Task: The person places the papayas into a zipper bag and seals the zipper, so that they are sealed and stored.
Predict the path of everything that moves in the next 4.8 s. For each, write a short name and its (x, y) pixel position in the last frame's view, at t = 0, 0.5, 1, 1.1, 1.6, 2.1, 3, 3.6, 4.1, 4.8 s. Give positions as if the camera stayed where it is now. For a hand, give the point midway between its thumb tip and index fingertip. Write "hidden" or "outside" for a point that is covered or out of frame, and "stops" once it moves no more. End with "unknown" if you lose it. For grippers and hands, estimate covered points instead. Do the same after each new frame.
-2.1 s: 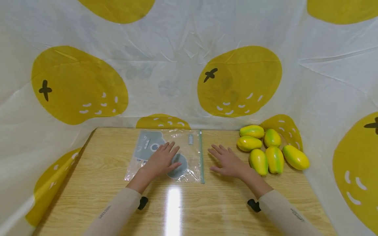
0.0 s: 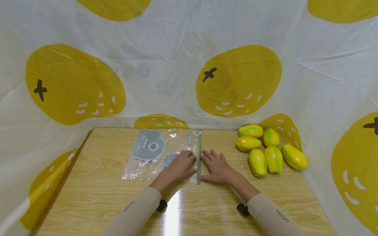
left hand: (200, 166) (200, 166) (201, 163) (201, 162) (202, 162) (201, 160) (195, 155) (195, 157) stops

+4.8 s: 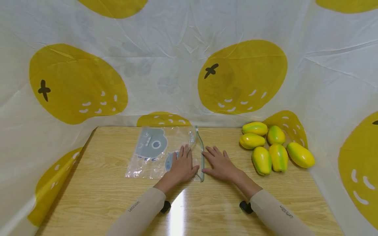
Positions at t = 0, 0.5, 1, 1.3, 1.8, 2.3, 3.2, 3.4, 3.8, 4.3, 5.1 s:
right hand: (206, 161) (206, 154) stops

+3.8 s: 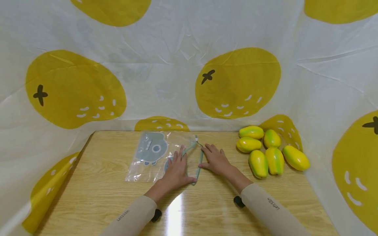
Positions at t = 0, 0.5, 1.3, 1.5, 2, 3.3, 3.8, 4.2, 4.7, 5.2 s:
yellow-green papaya: (259, 164) (259, 164) (259, 164) (259, 164) (259, 164) (253, 164) (250, 165) (249, 164) (238, 158) (223, 154)

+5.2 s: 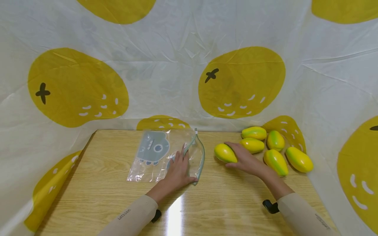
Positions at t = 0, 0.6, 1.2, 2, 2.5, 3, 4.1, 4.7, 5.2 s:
yellow-green papaya: (226, 154) (209, 151) (202, 151) (197, 152) (191, 149) (187, 146) (183, 144) stops
right hand: (230, 154) (215, 152) (209, 152) (209, 152) (205, 151) (203, 150) (232, 151) (273, 156) (281, 162)

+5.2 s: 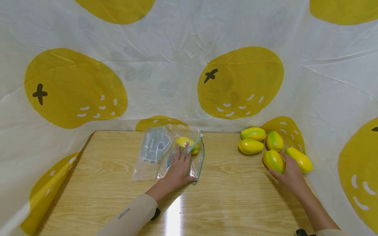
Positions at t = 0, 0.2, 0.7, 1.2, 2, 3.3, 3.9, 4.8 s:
yellow-green papaya: (274, 162) (274, 163) (272, 161) (255, 156) (221, 150) (201, 151) (194, 149) (187, 146)
right hand: (280, 162) (282, 165) (282, 164) (264, 157) (229, 151) (209, 152) (207, 150) (203, 149)

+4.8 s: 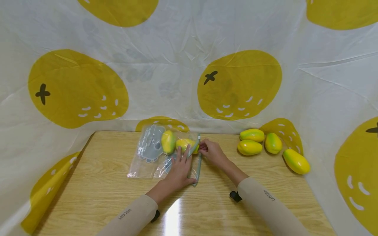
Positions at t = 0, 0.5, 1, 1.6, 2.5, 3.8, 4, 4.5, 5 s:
yellow-green papaya: (250, 147) (250, 147) (250, 147) (250, 147) (248, 151) (232, 150) (224, 149) (211, 150) (204, 152)
right hand: (202, 149) (202, 149) (221, 149) (254, 145) (254, 151) (239, 151) (231, 150) (218, 151) (212, 152)

